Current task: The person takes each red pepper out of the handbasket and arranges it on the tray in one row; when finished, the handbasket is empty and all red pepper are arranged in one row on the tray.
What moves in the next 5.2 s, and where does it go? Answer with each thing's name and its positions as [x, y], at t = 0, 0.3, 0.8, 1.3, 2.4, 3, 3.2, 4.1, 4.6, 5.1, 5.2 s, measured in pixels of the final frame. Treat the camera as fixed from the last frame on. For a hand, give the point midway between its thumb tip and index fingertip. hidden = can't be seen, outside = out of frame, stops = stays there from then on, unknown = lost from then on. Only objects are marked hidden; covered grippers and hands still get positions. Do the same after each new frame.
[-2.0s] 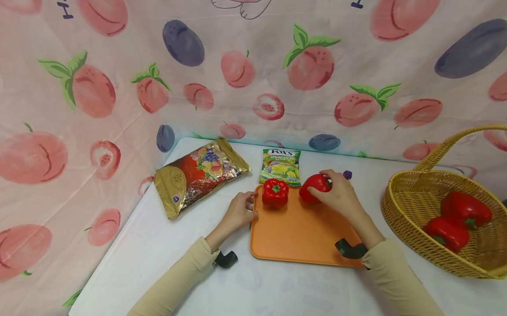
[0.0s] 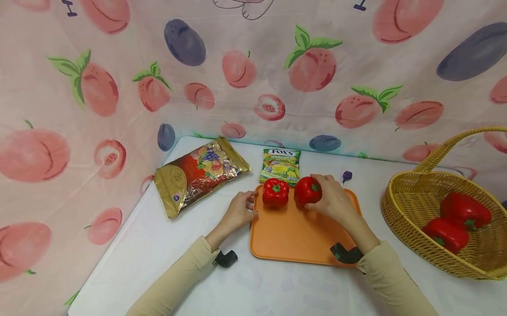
right hand: [309, 191] [308, 192] [306, 192] [308, 192] [307, 192] [306, 192] [306, 192] [327, 178] [359, 171] [397, 167] [404, 167]

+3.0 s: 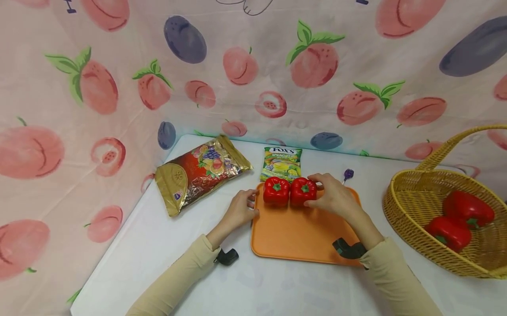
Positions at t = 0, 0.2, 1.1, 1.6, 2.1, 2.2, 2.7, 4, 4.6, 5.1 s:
red bell pepper: [468, 209] [468, 209] [468, 209] [468, 209] [468, 209] [468, 209] [468, 209] hidden [439, 198] [430, 200]
right hand: [307, 190] [307, 190] [329, 176] [361, 169] [400, 165] [406, 165] [421, 169] unknown

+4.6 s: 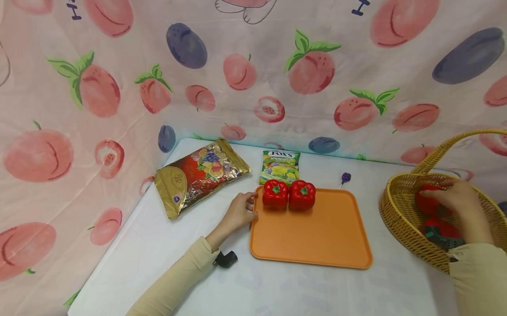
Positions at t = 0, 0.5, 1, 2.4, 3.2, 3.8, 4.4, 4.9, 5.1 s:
red bell pepper: [433, 199] [425, 201] [423, 202] [418, 191] [415, 176] [385, 172] [354, 179] [340, 190] [337, 193]
right hand: [434, 189] [427, 193] [423, 193] [425, 179] [421, 165] [386, 165] [352, 173] [336, 186] [332, 189]

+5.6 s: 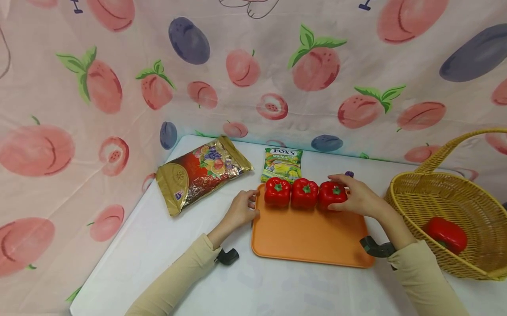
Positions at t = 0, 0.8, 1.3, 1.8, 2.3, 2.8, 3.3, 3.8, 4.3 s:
right hand: [329, 192] [329, 193] [330, 190] [340, 185] [354, 182] [365, 181] [376, 181] [390, 181] [402, 182]

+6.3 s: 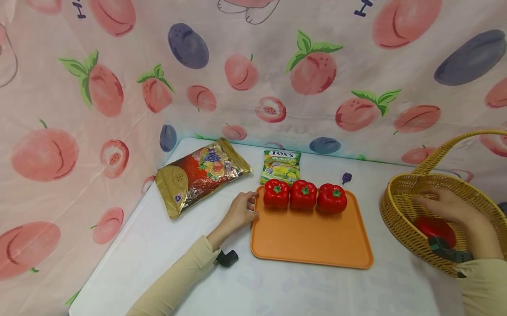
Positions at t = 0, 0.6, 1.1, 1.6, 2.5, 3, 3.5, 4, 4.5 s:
red bell pepper: [435, 231] [425, 227] [425, 227] [423, 223] [417, 204] [414, 201] [408, 192] [389, 186] [373, 188]
right hand: [419, 196] [412, 193] [416, 211] [416, 206] [420, 188] [415, 186] [408, 184] [390, 180] [375, 179]

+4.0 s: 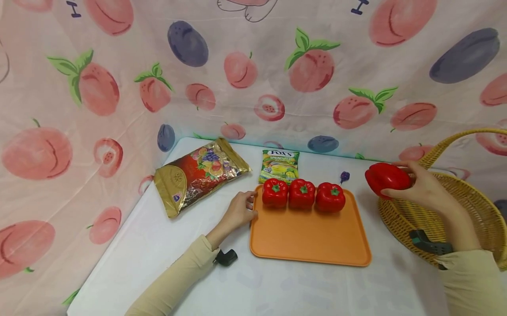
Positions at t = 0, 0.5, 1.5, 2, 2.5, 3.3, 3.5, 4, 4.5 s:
red bell pepper: [388, 180] [373, 182] [361, 192] [357, 194] stops
right hand: [389, 177] [374, 176] [357, 191] [353, 193] [350, 195] [345, 194] [345, 194] [347, 195] [350, 197]

